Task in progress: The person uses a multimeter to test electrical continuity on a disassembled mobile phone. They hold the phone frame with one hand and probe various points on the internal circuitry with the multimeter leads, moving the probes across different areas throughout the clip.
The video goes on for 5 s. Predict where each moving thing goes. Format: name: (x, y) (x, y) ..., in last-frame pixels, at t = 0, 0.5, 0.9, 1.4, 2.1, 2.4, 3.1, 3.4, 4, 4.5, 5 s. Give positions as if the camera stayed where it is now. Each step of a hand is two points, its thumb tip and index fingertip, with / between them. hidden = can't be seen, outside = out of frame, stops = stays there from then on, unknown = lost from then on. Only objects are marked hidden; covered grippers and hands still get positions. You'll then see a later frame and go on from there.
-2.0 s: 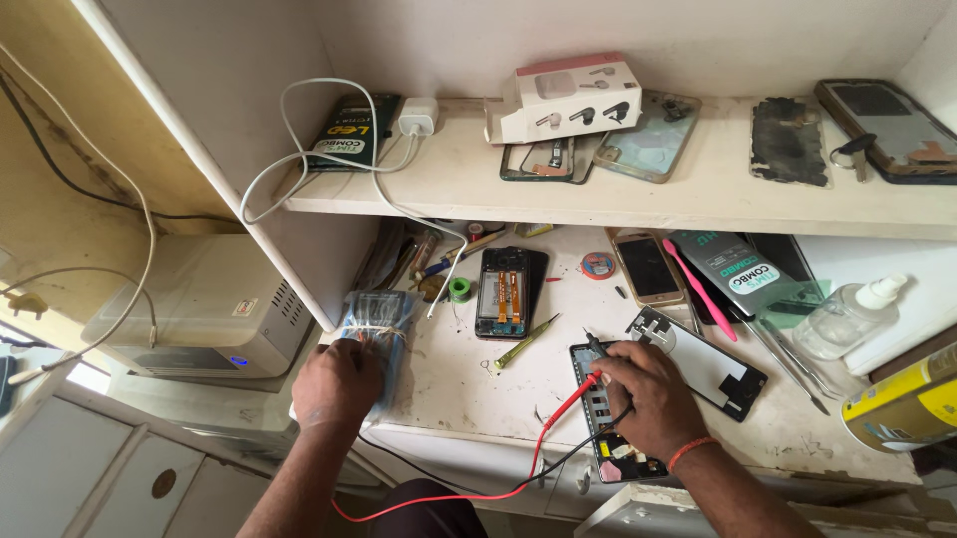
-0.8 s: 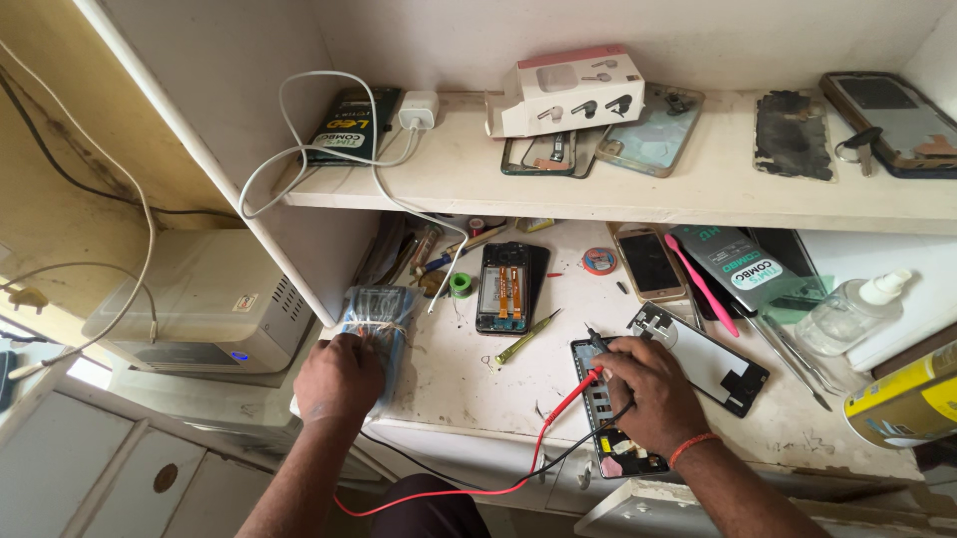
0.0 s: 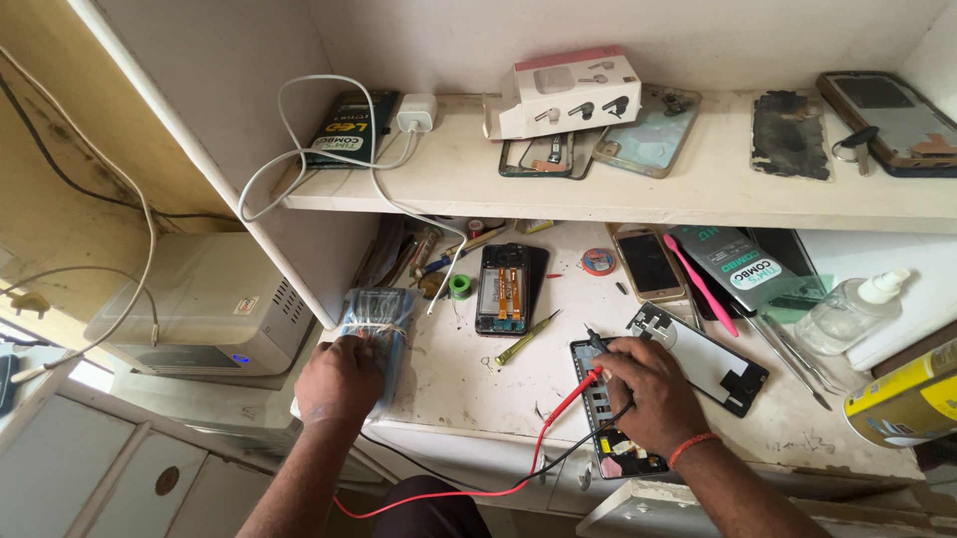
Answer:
red multimeter probe: (588, 383) (591, 380) (594, 383) (599, 378) (602, 384) (603, 387) (562, 326) (556, 325) (547, 325) (572, 350) (569, 347)
black multimeter probe: (598, 345) (601, 342) (605, 346) (609, 341) (613, 345) (619, 350) (601, 328) (602, 331) (601, 320) (708, 371) (660, 359)
disassembled phone frame with yellow sticker: (606, 409) (606, 409) (606, 409) (606, 409) (606, 409) (606, 409) (606, 409) (606, 409) (603, 381) (630, 394) (620, 407)
left hand: (365, 350)/(360, 348) (368, 349)/(361, 347) (370, 352)/(365, 350) (375, 350)/(368, 348) (398, 343)/(382, 322) (593, 401)/(579, 377) (558, 331)/(559, 337) (551, 329)/(554, 338) (544, 332)/(546, 338) (579, 364)/(571, 357) (563, 360)/(563, 338)
right hand: (613, 378)/(597, 362) (616, 375)/(599, 362) (620, 379)/(604, 364) (622, 376)/(606, 361) (626, 379)/(612, 364) (632, 384)/(616, 364) (610, 346)/(597, 319) (611, 349)/(596, 322) (614, 340)/(603, 316) (688, 349)/(693, 339) (638, 355)/(639, 330)

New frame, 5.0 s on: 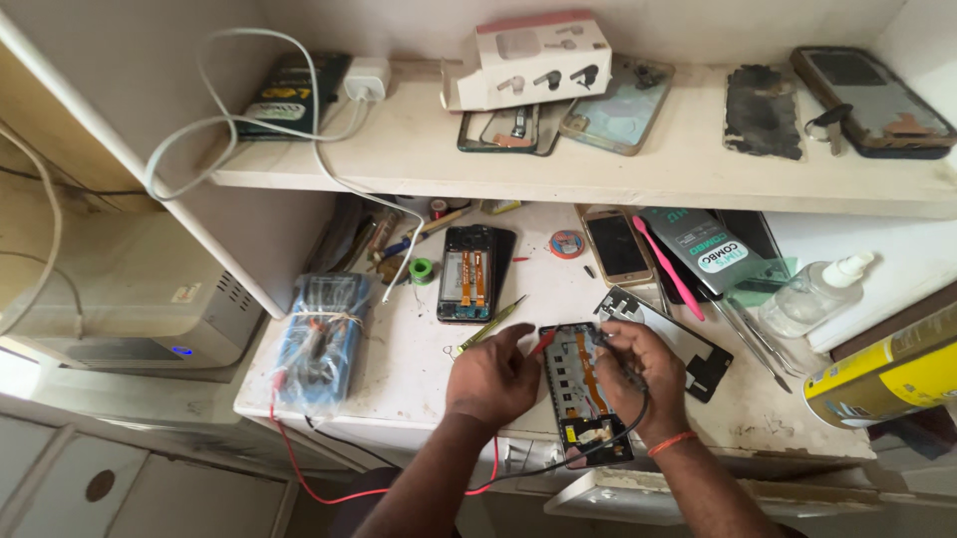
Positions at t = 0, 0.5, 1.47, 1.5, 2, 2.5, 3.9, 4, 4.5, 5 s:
red multimeter probe: (540, 345) (543, 337) (555, 332) (555, 333) (550, 342) (544, 342) (541, 334) stops
black multimeter probe: (618, 354) (605, 352) (613, 347) (613, 348) (608, 354) (599, 355) (598, 347) stops
left hand: (534, 357)/(535, 337) (532, 352)/(546, 332) (545, 350)/(557, 330) (545, 349)/(557, 330) (539, 356)/(550, 338) (533, 355)/(544, 336) (536, 349)/(543, 330) stops
right hand: (599, 350)/(601, 328) (589, 349)/(586, 326) (591, 345)/(589, 325) (591, 345)/(589, 325) (585, 350)/(583, 331) (577, 350)/(576, 333) (577, 341)/(573, 324) stops

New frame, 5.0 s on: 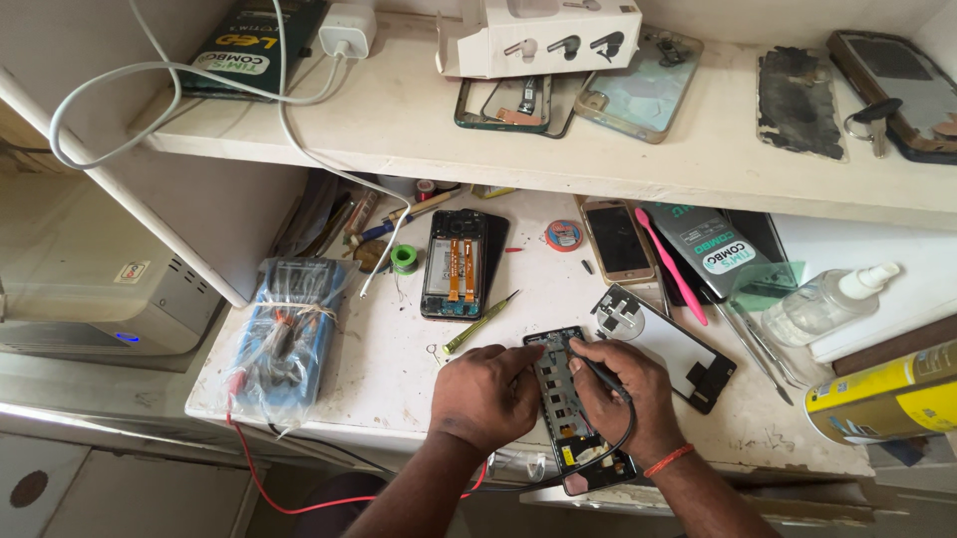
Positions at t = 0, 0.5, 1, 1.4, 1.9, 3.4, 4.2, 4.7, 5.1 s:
red multimeter probe: (535, 356) (536, 356) (553, 359) (555, 355) (555, 348) (556, 346) (556, 337) (551, 336) (557, 329)
black multimeter probe: (601, 372) (602, 372) (621, 377) (622, 374) (624, 370) (626, 365) (625, 356) (619, 355) (622, 347)
left hand: (528, 375)/(538, 352) (528, 375)/(539, 351) (548, 374)/(557, 351) (549, 370)/(558, 348) (550, 368)/(559, 346) (551, 363)/(560, 343) (550, 354)/(558, 336) (546, 348)/(555, 332) (552, 344)/(561, 326)
right hand: (577, 365)/(573, 344) (577, 366)/(572, 345) (595, 369)/(590, 346) (596, 366)/(590, 344) (597, 363)/(593, 340) (598, 358)/(593, 337) (597, 349)/(592, 328) (592, 346)/(589, 327) (597, 340)/(593, 319)

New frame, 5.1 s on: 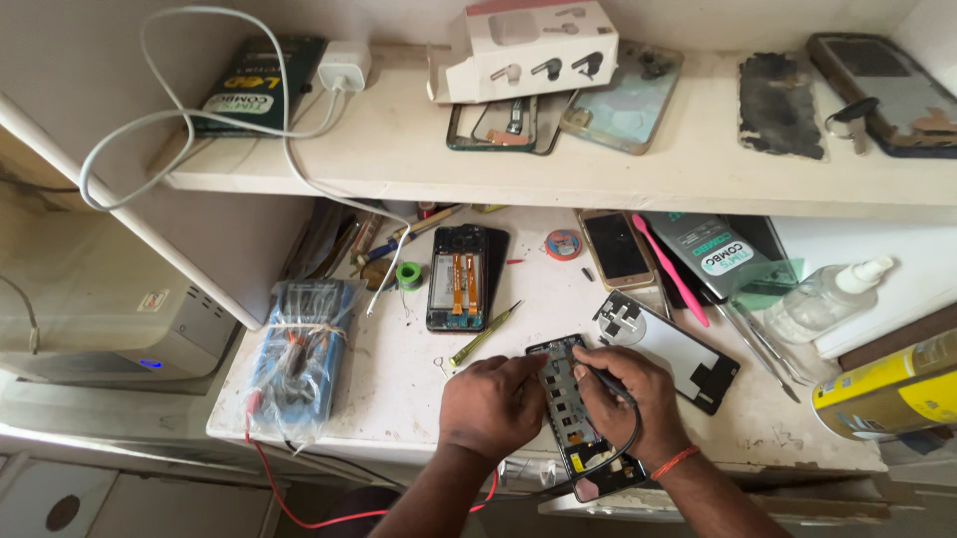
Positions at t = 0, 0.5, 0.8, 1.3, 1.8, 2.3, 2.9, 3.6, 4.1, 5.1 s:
black multimeter probe: (607, 380) (606, 380) (605, 380) (605, 379) (606, 379) (609, 377) (577, 362) (573, 361) stops
left hand: (533, 381)/(542, 361) (531, 381)/(542, 358) (528, 381)/(539, 357) (530, 378)/(539, 356) (530, 380)/(538, 356) (531, 379)/(538, 356) (432, 350)/(425, 321) (293, 348)/(290, 338) (290, 348)/(294, 335) (292, 347)/(294, 330)
right hand: (580, 373)/(576, 351) (579, 376)/(574, 355) (577, 373)/(573, 354) (580, 373)/(575, 353) (579, 374)/(574, 354) (582, 368)/(578, 348) (564, 370)/(555, 356) (558, 363)/(552, 351) stops

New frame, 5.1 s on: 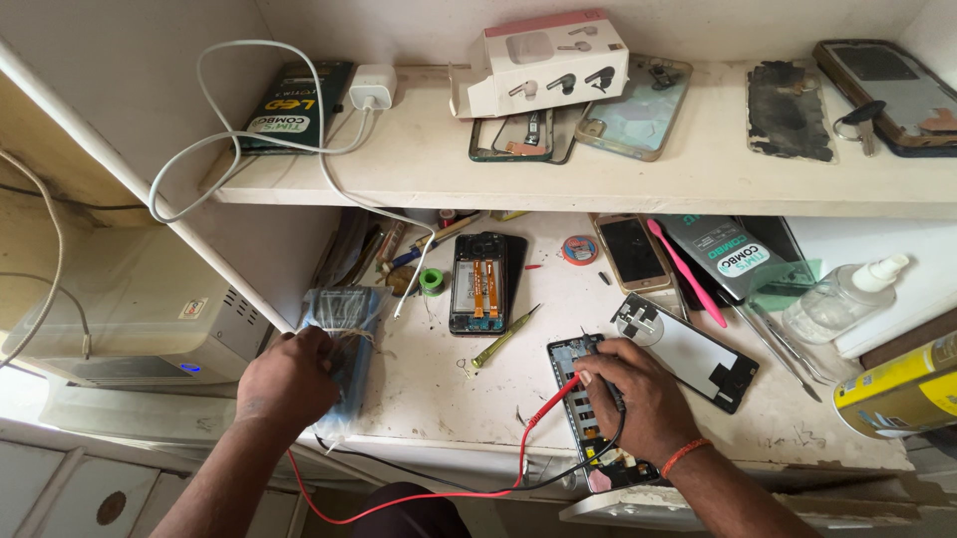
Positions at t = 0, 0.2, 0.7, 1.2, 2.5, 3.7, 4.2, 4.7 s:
red multimeter probe: (565, 390) (563, 388) (565, 390) (565, 391) (551, 378) (550, 370) stops
black multimeter probe: (603, 374) (599, 372) (601, 376) (604, 382) (619, 392) (614, 392) stops
left hand: (321, 366)/(323, 348) (320, 366)/(321, 349) (314, 372)/(324, 347) (571, 407)/(562, 380) (547, 391)/(549, 374) (551, 382)/(549, 368) stops
right hand: (587, 378)/(582, 367) (584, 377)/(579, 366) (585, 379)/(581, 368) (594, 385)/(582, 364) (606, 390)/(606, 372) (596, 387)/(594, 370) (593, 386)/(593, 367) (597, 381)/(597, 361)

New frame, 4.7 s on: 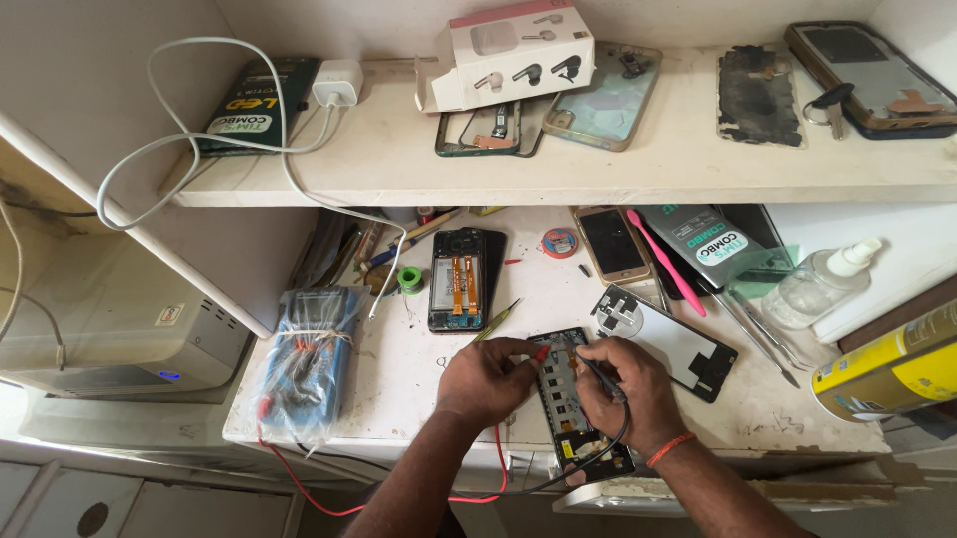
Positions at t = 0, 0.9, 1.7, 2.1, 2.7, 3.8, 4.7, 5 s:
black multimeter probe: (601, 375) (593, 372) (595, 373) (592, 371) (590, 371) (592, 372) (590, 361) (588, 360)
right hand: (584, 372)/(584, 352) (579, 369)/(578, 351) (578, 369)/(576, 351) (577, 369)/(575, 351) (575, 368)/(574, 350) (575, 367)/(574, 350) (574, 361)/(571, 341) (573, 360)/(568, 340)

